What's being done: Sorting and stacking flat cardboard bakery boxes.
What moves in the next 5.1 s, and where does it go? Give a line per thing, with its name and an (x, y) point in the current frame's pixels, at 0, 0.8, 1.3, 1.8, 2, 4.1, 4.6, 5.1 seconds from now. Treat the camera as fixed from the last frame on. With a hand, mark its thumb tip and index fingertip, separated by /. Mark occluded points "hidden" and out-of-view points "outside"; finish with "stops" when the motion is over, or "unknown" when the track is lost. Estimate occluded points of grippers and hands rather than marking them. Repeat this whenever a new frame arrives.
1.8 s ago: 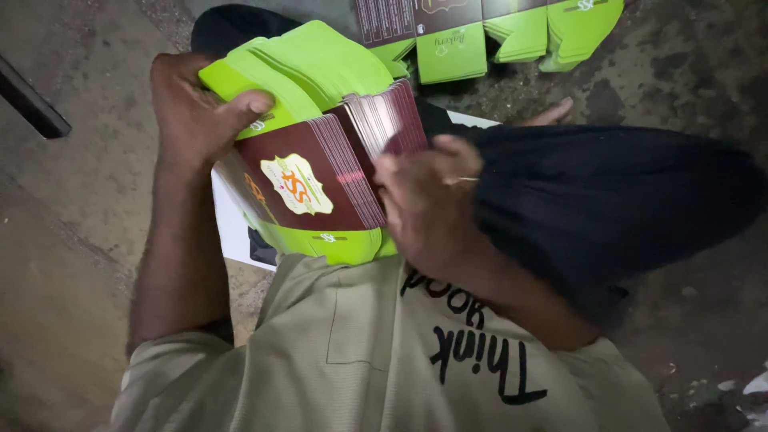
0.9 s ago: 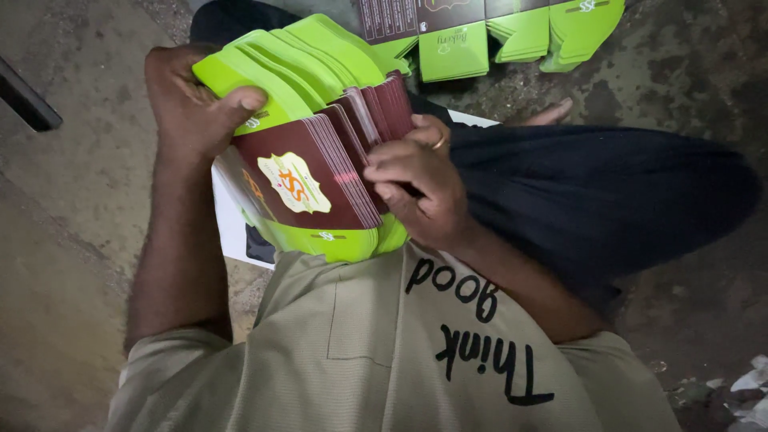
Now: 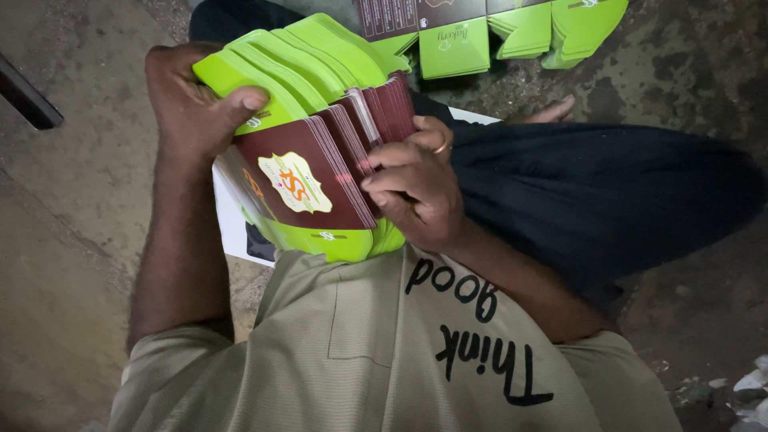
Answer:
bundle of flat green and maroon bakery boxes: (310, 156) (313, 153) (285, 164) (311, 230) (311, 230) outside outside outside
thick bundle of flat green and maroon bakery boxes: (482, 19) (482, 19) (482, 19) (482, 19) (482, 19) (482, 19) (482, 19) (465, 15)
thin bunch of flat green and maroon bakery boxes: hidden hidden hidden (341, 71) (454, 15) hidden hidden hidden
left hand: (259, 99)/(249, 83) (260, 97)/(250, 80) (289, 49)/(268, 56) unknown
right hand: (369, 195)/(374, 187) (368, 200)/(375, 185) (361, 153)/(375, 136) (588, 6)/outside outside unknown

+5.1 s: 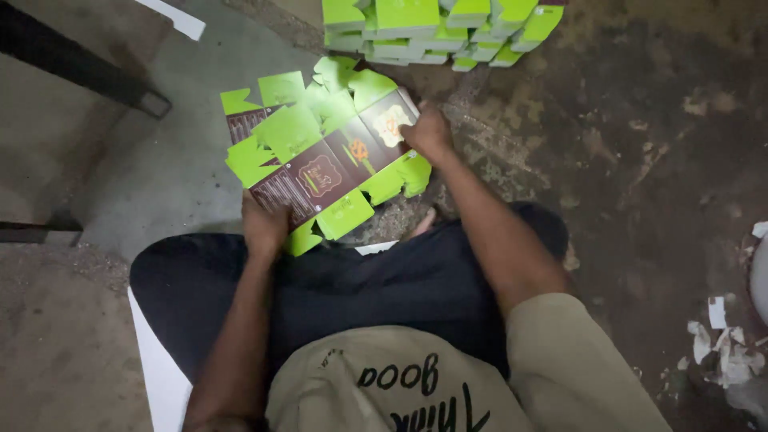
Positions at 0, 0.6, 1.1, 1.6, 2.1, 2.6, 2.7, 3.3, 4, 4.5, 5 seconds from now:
thick bundle of flat green and maroon bakery boxes: (338, 166) (312, 161) (321, 160) (312, 168) (320, 162) (301, 238) (276, 251) (242, 312) (251, 306) (245, 368) (295, 367)
left hand: (284, 205)/(257, 185) (235, 215)/(217, 202) (245, 221)/(219, 186) (229, 223)/(216, 191) (223, 210)/(219, 191) (223, 296)/(202, 275) (197, 327)/(184, 302) (180, 419)/(182, 399) (201, 412)/(152, 431) (233, 266)/(221, 253) (289, 321)/(264, 298)
right hand: (403, 129)/(414, 117) (420, 139)/(420, 111) (410, 154)/(415, 105) (408, 159)/(431, 94) (411, 162)/(412, 137) (395, 196)/(404, 174) (387, 200)/(373, 182) (312, 245)/(312, 228) (320, 246)/(319, 217) (323, 334)/(325, 297) (399, 340)/(385, 318)

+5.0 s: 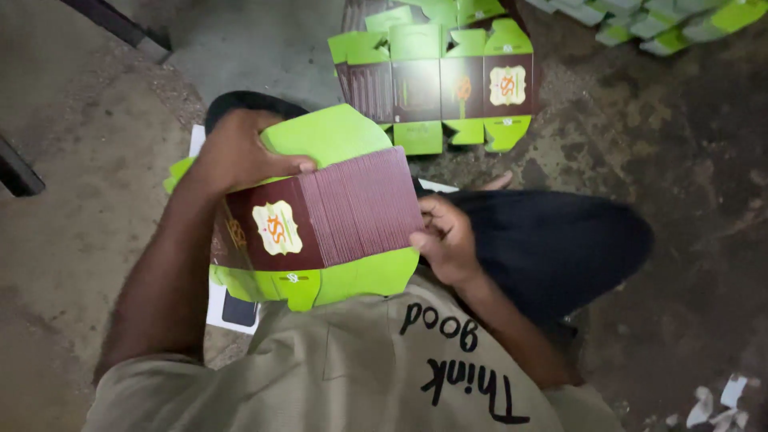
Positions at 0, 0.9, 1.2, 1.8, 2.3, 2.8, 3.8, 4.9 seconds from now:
thick bundle of flat green and maroon bakery boxes: (300, 216) (315, 213) stops
left hand: (309, 170)/(290, 140) (294, 181)/(267, 155) (292, 180)/(267, 153) (294, 183)/(266, 157) (295, 179)/(266, 155) (294, 179)/(267, 154) (295, 181)/(268, 156) (297, 184)/(269, 160)
right hand: (410, 232)/(404, 208) (421, 236)/(411, 214) (417, 234)/(410, 215) (412, 234)/(412, 217) (409, 236)/(409, 220) (409, 233)/(409, 219) (401, 241)/(402, 224) (396, 249)/(399, 227)

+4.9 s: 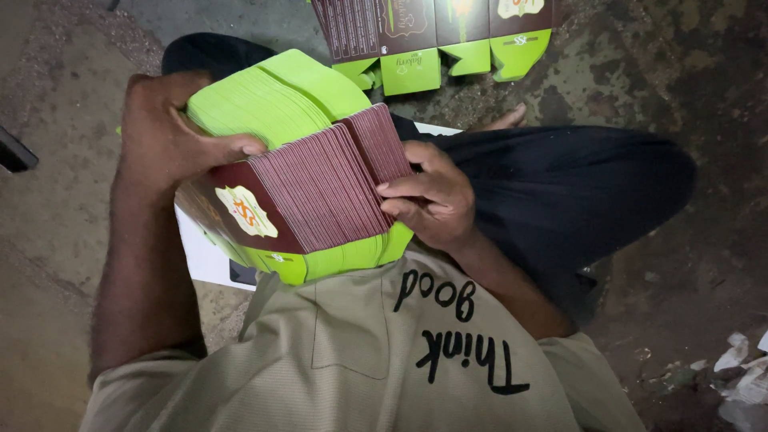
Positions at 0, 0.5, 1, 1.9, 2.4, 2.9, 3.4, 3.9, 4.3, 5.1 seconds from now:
left hand: (262, 148)/(227, 122) (265, 145)/(227, 118) (265, 144)/(229, 114) stops
right hand: (383, 211)/(384, 187) (380, 208)/(383, 188) (376, 211)/(379, 187) (365, 199)/(355, 156) (370, 202)/(369, 181) (371, 224)/(370, 193) (369, 218)/(370, 191) (362, 206)/(369, 194) (359, 210)/(364, 197) (354, 228)/(360, 206)

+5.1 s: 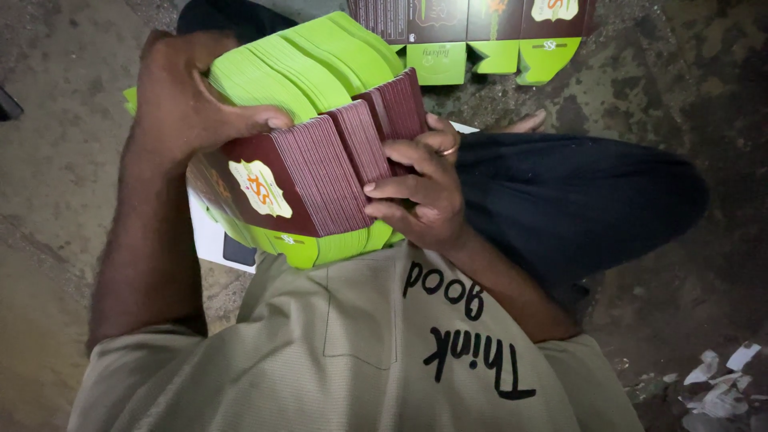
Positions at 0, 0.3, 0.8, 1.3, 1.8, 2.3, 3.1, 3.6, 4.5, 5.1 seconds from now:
left hand: (288, 124)/(252, 83) (288, 124)/(255, 81) (287, 120)/(251, 76) (282, 121)/(248, 74) (286, 122)/(249, 74) (287, 119)/(251, 73) (291, 122)/(255, 72) (289, 125)/(255, 74) (288, 121)/(256, 47) (288, 124)/(255, 40)
right hand: (365, 215)/(373, 193) (364, 213)/(371, 197) (369, 175)/(366, 144) (357, 190)/(364, 174) (352, 207)/(358, 186) (348, 206)/(357, 186) (349, 209)/(354, 200) (343, 223)/(346, 206) (337, 228)/(334, 200) (331, 238)/(328, 201)

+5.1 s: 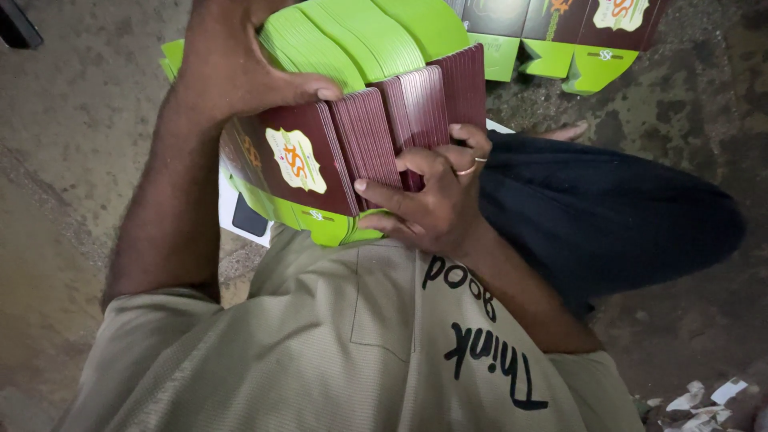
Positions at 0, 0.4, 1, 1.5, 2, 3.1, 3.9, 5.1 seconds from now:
thick bundle of flat green and maroon bakery boxes: (344, 127) (347, 127) (347, 124) (352, 123) (363, 120) (376, 111) (299, 118) outside
left hand: (332, 104)/(315, 12) (327, 111)/(310, 14) (284, 91)/(282, 43) (269, 85)/(294, 33) (256, 73)/(283, 25) unknown
right hand: (357, 226)/(361, 188) (361, 208)/(352, 191) (361, 213)/(351, 185) (364, 215)/(354, 185) (344, 222)/(365, 175) (350, 228)/(400, 172) (396, 112)/(471, 39) outside

